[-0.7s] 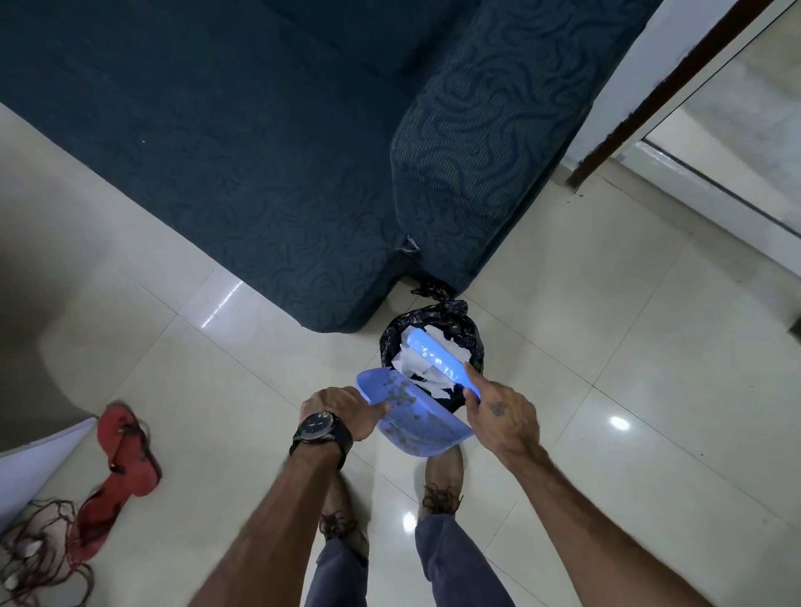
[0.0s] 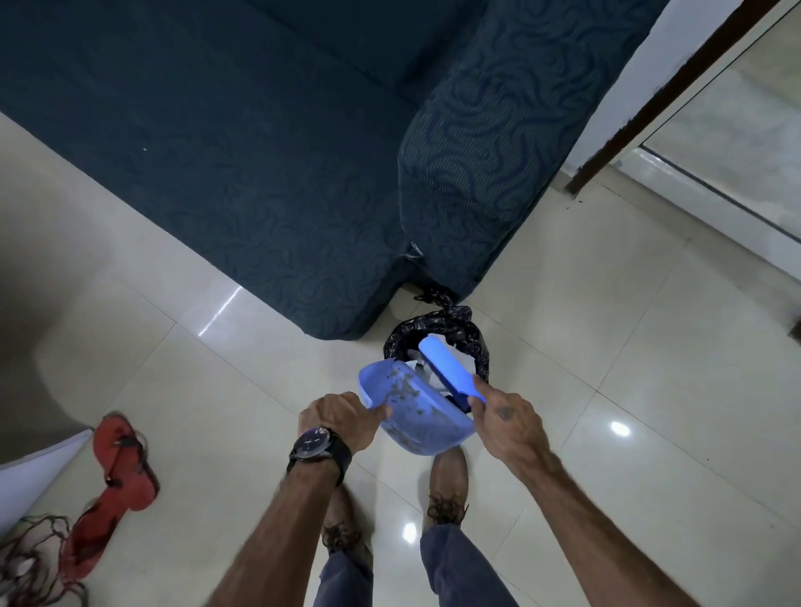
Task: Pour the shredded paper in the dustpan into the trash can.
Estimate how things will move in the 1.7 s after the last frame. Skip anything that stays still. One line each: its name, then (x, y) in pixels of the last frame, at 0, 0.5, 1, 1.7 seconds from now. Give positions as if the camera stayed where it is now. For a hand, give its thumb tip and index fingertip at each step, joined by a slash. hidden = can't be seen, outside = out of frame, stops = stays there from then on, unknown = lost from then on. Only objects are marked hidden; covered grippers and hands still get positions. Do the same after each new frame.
blue plastic dustpan: (413, 409) (414, 404) (424, 389) (433, 372)
blue hand brush: (451, 369) (459, 374) (483, 362) (446, 367)
left hand: (385, 402)/(350, 418) (386, 404)/(349, 414) (394, 395)/(359, 412) (410, 398)/(388, 403)
right hand: (473, 394)/(475, 373) (476, 394)/(480, 380) (510, 394)/(510, 370) (466, 417)/(469, 396)

